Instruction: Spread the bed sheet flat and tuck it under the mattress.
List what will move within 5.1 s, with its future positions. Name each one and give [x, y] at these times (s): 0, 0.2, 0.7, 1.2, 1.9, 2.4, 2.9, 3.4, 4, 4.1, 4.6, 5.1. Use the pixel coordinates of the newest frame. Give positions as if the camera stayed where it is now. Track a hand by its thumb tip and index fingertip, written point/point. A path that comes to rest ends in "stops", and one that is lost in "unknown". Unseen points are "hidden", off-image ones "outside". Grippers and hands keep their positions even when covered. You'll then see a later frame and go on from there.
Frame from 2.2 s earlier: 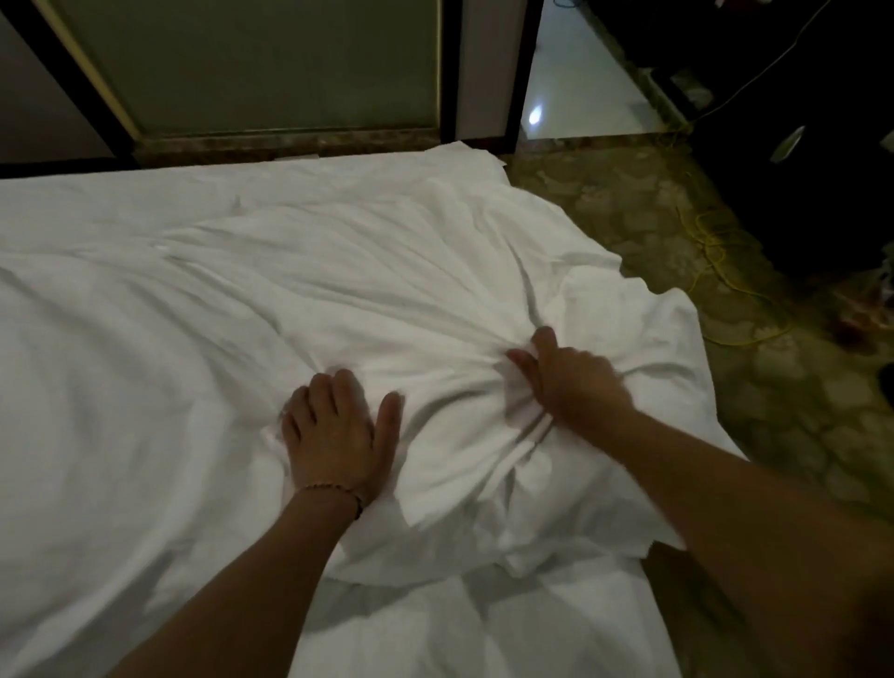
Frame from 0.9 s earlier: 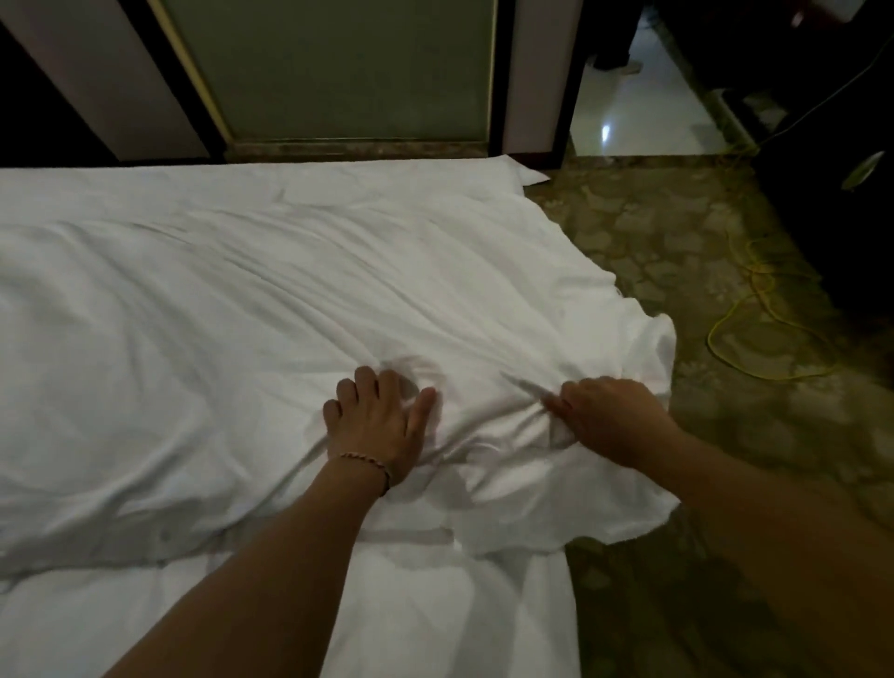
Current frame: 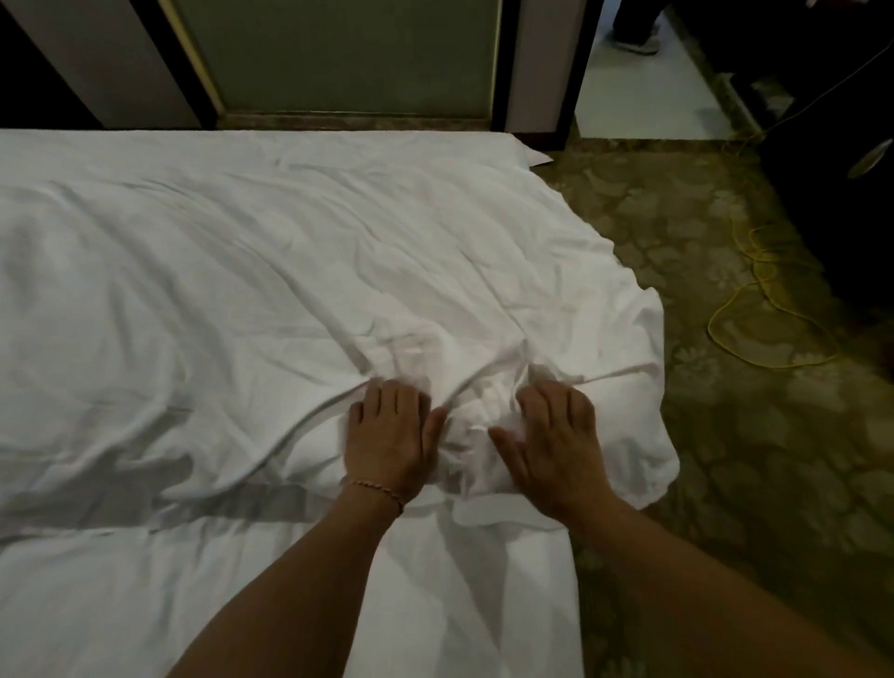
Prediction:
white covered duvet: [349, 343] [345, 348] [314, 355] [305, 358] [400, 288] [436, 259] [443, 253] [450, 259] [424, 255] [417, 258] [365, 274] [269, 330]
left hand: [435, 399]/[411, 414] [413, 418]/[381, 412] [329, 404]/[312, 418] [291, 423]/[289, 434] [415, 199]/[388, 188] [448, 175]/[424, 169] [465, 164]/[422, 184] [475, 162]/[451, 181] [442, 182]/[431, 169] [427, 182]/[418, 167] [371, 205]/[364, 180] [255, 272]/[248, 243]
right hand: [495, 421]/[524, 399] [487, 414]/[515, 408] [508, 419]/[547, 433] [498, 457]/[508, 441] [504, 195]/[535, 193] [504, 165]/[524, 161] [524, 162]/[537, 171] [553, 178]/[565, 190] [477, 146]/[482, 133] [445, 176]/[444, 161] [387, 185]/[395, 171] [453, 239]/[482, 226]

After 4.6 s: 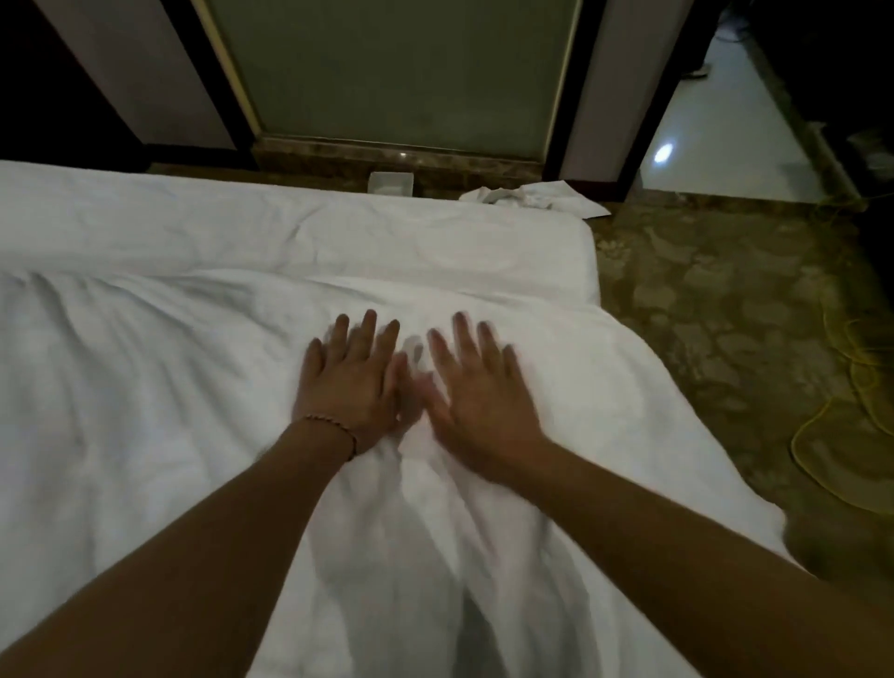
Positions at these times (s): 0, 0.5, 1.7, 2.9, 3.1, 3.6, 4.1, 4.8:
white covered duvet: [377, 475] [232, 561] [181, 578] [146, 417] [152, 401] [158, 396] [164, 404] [240, 395]
left hand: [397, 360]/[391, 317] [219, 479]/[221, 417] [26, 557]/[43, 482] [120, 285]/[124, 291] [114, 261]/[126, 271] [141, 259]/[145, 242] [197, 259]/[209, 261] [252, 234]/[257, 237]
right hand: [421, 366]/[434, 323] [510, 471]/[551, 421] [456, 615]/[495, 553] [242, 302]/[280, 307] [271, 287]/[278, 289] [271, 266]/[303, 280] [324, 307]/[344, 322] [367, 265]/[385, 270]

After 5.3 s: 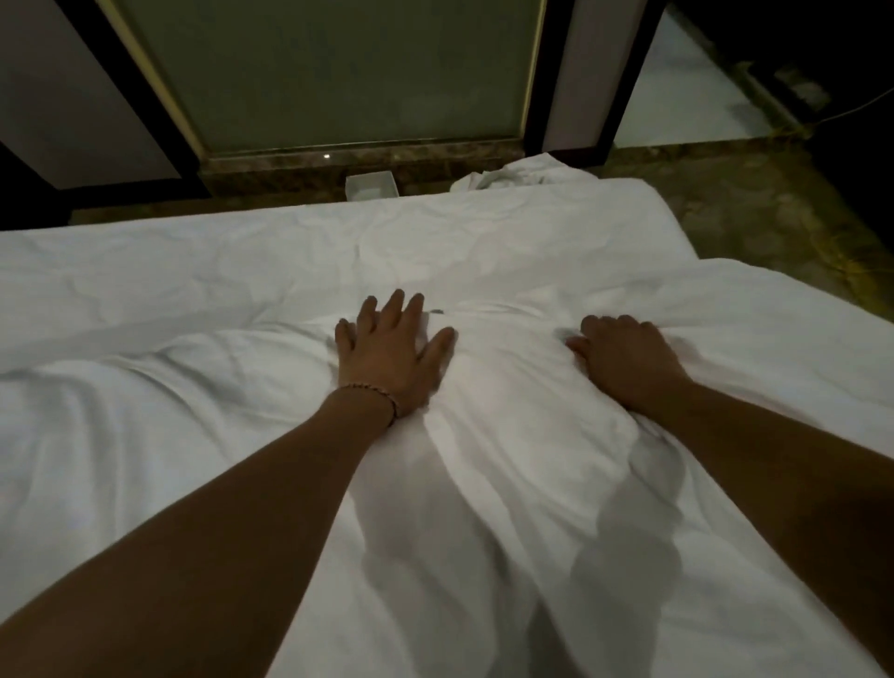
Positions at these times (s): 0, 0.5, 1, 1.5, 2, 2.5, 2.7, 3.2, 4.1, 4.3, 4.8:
white covered duvet: [433, 475] [397, 504] [360, 583] [395, 625] [503, 525] [598, 488] [590, 478] [637, 476] [699, 571] [652, 589] [749, 576]
left hand: [446, 328]/[419, 292] [426, 346]/[406, 297] [282, 516]/[261, 444] [349, 511]/[322, 443] [482, 446]/[443, 392] [609, 365]/[584, 316] [617, 373]/[597, 325] [620, 365]/[588, 321] [730, 667]/[684, 578] outside/[603, 602] [746, 513]/[719, 449]
right hand: [572, 340]/[588, 340] [627, 300]/[648, 288] [529, 479]/[538, 418] [486, 518]/[489, 443] [548, 413]/[546, 356] [675, 354]/[656, 303] [692, 331]/[687, 291] [759, 327]/[719, 287] outside/[876, 551] outside [850, 484]/[827, 423]

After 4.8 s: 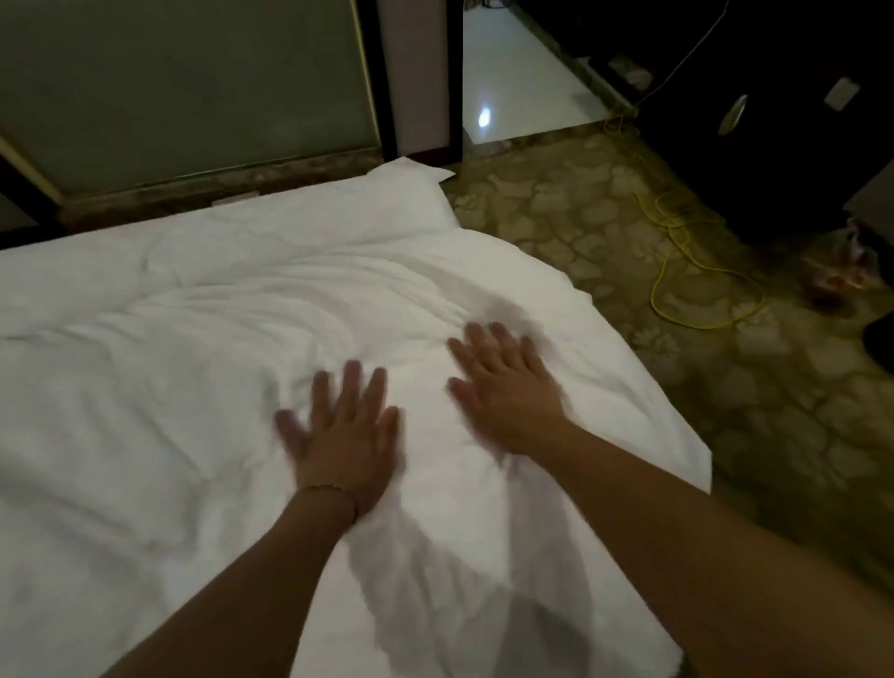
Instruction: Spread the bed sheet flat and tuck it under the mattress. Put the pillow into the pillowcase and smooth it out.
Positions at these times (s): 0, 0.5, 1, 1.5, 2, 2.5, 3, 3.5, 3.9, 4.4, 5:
white covered duvet: [391, 461] [405, 456] [448, 452] [464, 450] [533, 425] [550, 432] [547, 436] [530, 467] outside outside outside
left hand: [387, 412]/[373, 367] [434, 355]/[413, 313] [516, 368]/[484, 325] [528, 365]/[487, 320] [630, 361]/[609, 347] [641, 411]/[591, 388] [628, 415]/[567, 404] [683, 359]/[582, 372] [342, 347]/[298, 359] outside outside
right hand: [459, 374]/[462, 333] [578, 365]/[604, 340] [588, 375]/[610, 370] [596, 400]/[622, 382] [628, 420]/[621, 429] [627, 424]/[606, 451] [618, 428]/[600, 465] [627, 431]/[655, 468] [36, 627]/[337, 505] outside outside

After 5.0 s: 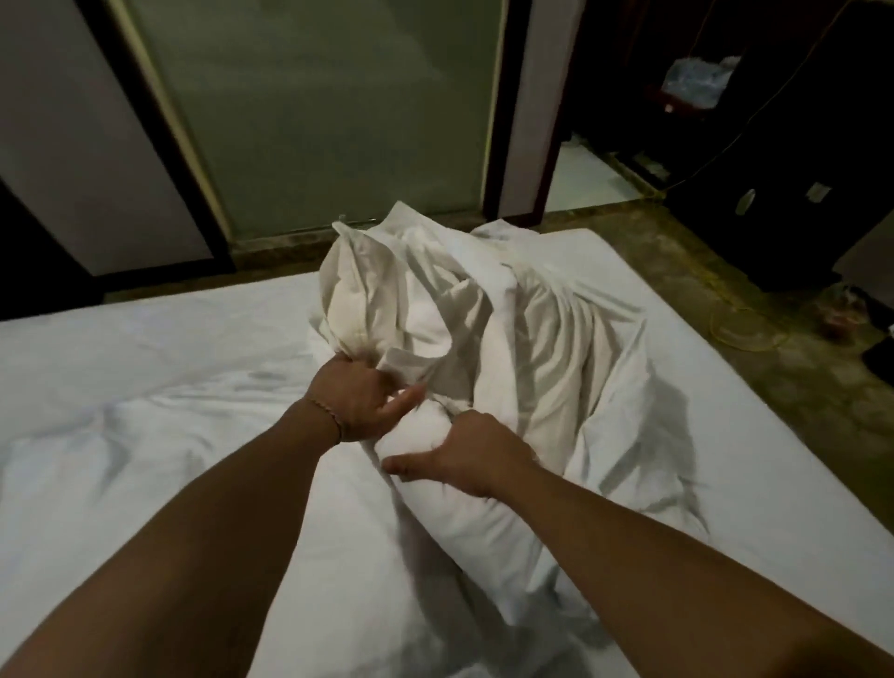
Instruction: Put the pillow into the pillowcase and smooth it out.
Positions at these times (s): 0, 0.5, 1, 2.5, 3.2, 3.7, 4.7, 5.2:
white covered duvet: [405, 496] [259, 568] [290, 522] [401, 441] [257, 459] [401, 419] [427, 412] [374, 419]
left hand: [422, 391]/[400, 400] [281, 467]/[275, 450] [279, 377]/[252, 346] [392, 344]/[392, 321] [277, 313]/[271, 311] [424, 274]/[395, 266] [476, 291]/[458, 302] [403, 274]/[387, 296]
right hand: [376, 467]/[433, 416] [265, 565]/[352, 480] [347, 409]/[384, 376] [509, 359]/[499, 339] [320, 406]/[314, 406] [457, 352]/[475, 348] [437, 347]/[441, 357] [386, 347]/[395, 361]

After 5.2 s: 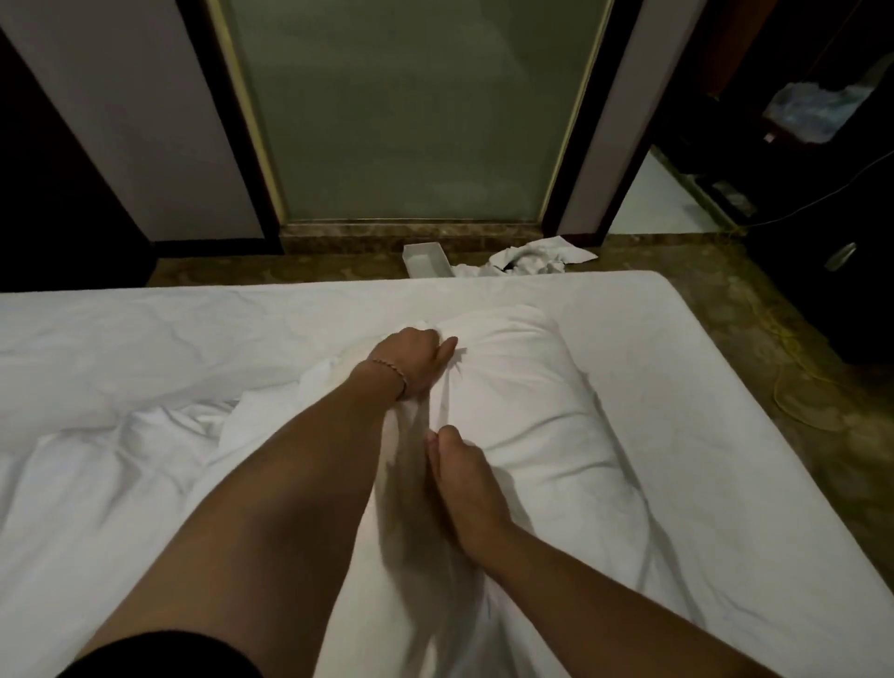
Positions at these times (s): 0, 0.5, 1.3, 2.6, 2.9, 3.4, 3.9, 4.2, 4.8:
white covered duvet: [398, 510] [292, 561] [34, 604] [34, 604] [34, 604] [34, 604] outside outside outside
left hand: [454, 337]/[431, 353] [330, 417]/[323, 407] outside unknown
right hand: [424, 435]/[431, 448] [348, 521]/[354, 505] outside/[130, 633] unknown

